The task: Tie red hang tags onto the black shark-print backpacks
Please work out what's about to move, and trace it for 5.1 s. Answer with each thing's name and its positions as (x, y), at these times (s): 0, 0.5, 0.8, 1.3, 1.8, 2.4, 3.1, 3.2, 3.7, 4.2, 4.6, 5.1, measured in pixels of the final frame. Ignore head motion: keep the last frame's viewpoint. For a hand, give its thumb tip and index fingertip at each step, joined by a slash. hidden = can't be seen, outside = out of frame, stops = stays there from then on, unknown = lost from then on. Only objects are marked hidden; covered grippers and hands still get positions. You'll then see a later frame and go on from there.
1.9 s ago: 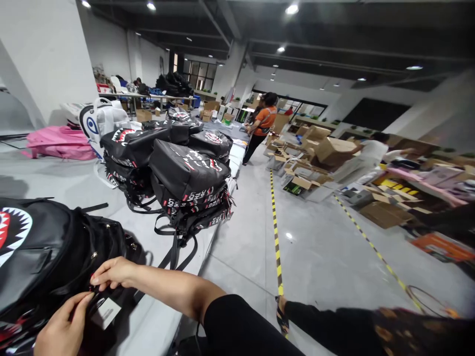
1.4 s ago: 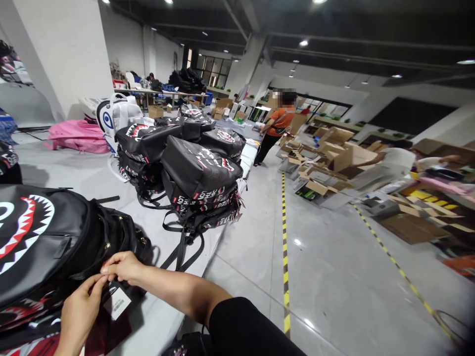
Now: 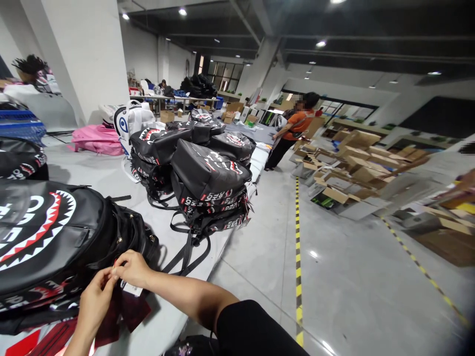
dark red hang tag with white label: (134, 300) (134, 298) (135, 299) (134, 299) (130, 300) (122, 307) (92, 328) stops
dark red hang tag with white label: hidden hidden hidden hidden hidden hidden outside outside outside outside outside (74, 350)
left hand: (117, 274)/(115, 272) (117, 274)/(113, 276) (116, 274)/(114, 275) (116, 274)/(112, 280) (114, 275)/(113, 279) (112, 279)/(118, 278) outside outside outside outside (17, 354)/(31, 336) (65, 303)/(77, 290)
right hand: (111, 272)/(113, 269) (111, 272)/(112, 269) (110, 272)/(112, 270) (112, 273)/(112, 270) (111, 274)/(113, 273) (115, 274)/(117, 273) (84, 326)/(84, 324) (77, 337)/(77, 337) outside outside (71, 294)/(68, 283) (81, 286)/(77, 286)

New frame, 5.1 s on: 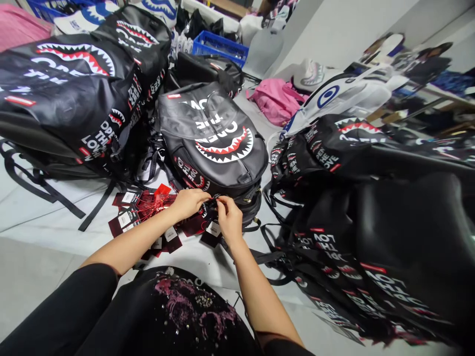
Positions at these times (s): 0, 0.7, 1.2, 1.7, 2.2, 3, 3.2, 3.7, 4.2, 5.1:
dark red hang tag with white label: (192, 224) (195, 221) (195, 229) (202, 225) (200, 226) (203, 229) (204, 229) (203, 229) (200, 232) (206, 236)
left hand: (205, 199)/(211, 198) (197, 206)/(199, 197) (207, 212)/(209, 212) (209, 208)/(210, 210) (208, 208)/(208, 210) (225, 207)/(227, 208) (223, 206)/(227, 207) (210, 207)/(210, 209) (208, 208)/(210, 211) (210, 213)/(212, 215)
right hand: (220, 202)/(216, 199) (219, 213)/(219, 214) (212, 207)/(214, 208) (212, 202)/(213, 205) (212, 204)/(211, 206) (212, 204)/(212, 205) (213, 204)/(213, 206) (214, 206)/(213, 208) (214, 206)/(212, 209) (214, 210)/(213, 210)

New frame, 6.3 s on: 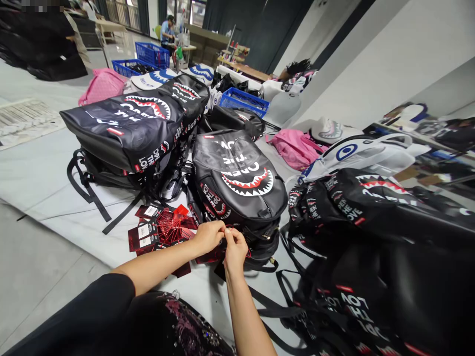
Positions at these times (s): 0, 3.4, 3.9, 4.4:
black shark-print backpack stack: (233, 121) (233, 121) (232, 128) (233, 135)
left hand: (222, 232)/(225, 234) (278, 189)/(274, 191) (237, 161)/(235, 154) (220, 167)/(218, 169)
right hand: (227, 230)/(227, 232) (262, 230)/(269, 226) stops

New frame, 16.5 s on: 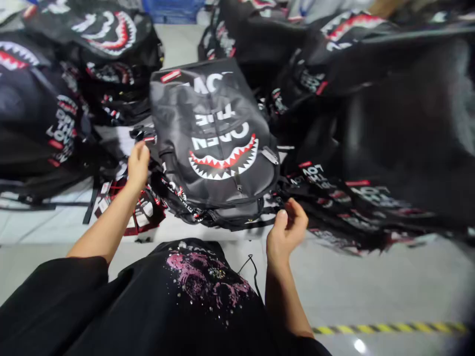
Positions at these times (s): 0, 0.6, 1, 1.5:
black shark-print backpack stack: (212, 138) (213, 145) (196, 155) (192, 156)
left hand: (144, 147)/(144, 142) (150, 229)/(152, 226) (129, 199)/(129, 198) (104, 200)/(108, 201)
right hand: (283, 212)/(293, 200) (225, 204)/(217, 198) (206, 222)/(198, 210) (149, 226)/(143, 224)

